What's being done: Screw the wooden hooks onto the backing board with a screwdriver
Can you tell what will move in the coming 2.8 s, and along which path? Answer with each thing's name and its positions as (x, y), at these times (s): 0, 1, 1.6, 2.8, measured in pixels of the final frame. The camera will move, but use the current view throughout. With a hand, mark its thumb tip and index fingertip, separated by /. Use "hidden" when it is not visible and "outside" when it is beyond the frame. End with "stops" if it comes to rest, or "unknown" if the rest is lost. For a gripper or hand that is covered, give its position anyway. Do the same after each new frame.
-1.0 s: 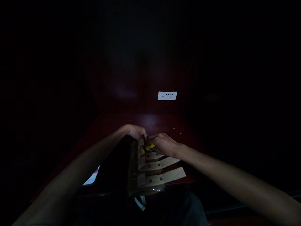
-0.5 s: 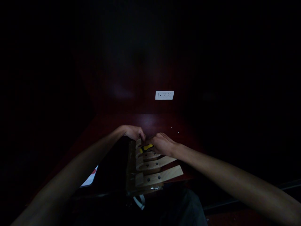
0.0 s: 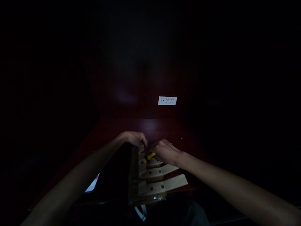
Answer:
yellow and black screwdriver: (149, 158) (150, 154) (148, 152) (167, 127)
left hand: (140, 148)/(146, 152) (142, 150)/(145, 152) (143, 152)/(148, 153) (145, 154)/(149, 153)
right hand: (156, 154)/(147, 154) (157, 152)/(146, 152) (154, 152)/(147, 151) (163, 121)/(159, 130)

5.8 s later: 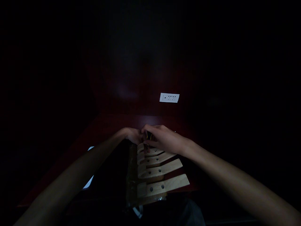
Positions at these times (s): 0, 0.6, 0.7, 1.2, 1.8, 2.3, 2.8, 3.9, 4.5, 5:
right hand: (148, 142)/(142, 135) (146, 139)/(149, 138) (145, 139)/(148, 138) (150, 140)/(148, 139) (147, 140)/(147, 137) (148, 140)/(146, 137) (146, 139)/(145, 137) (144, 137)/(149, 134) (147, 139)/(145, 137) (145, 137)/(150, 134)

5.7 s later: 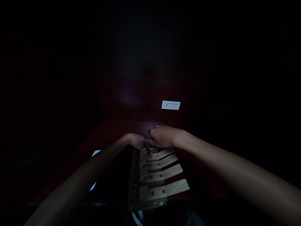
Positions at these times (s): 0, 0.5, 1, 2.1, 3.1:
right hand: (148, 141)/(153, 140) (148, 146)/(147, 139) (147, 143)/(147, 141) (148, 144)/(147, 143) (148, 145)/(148, 140)

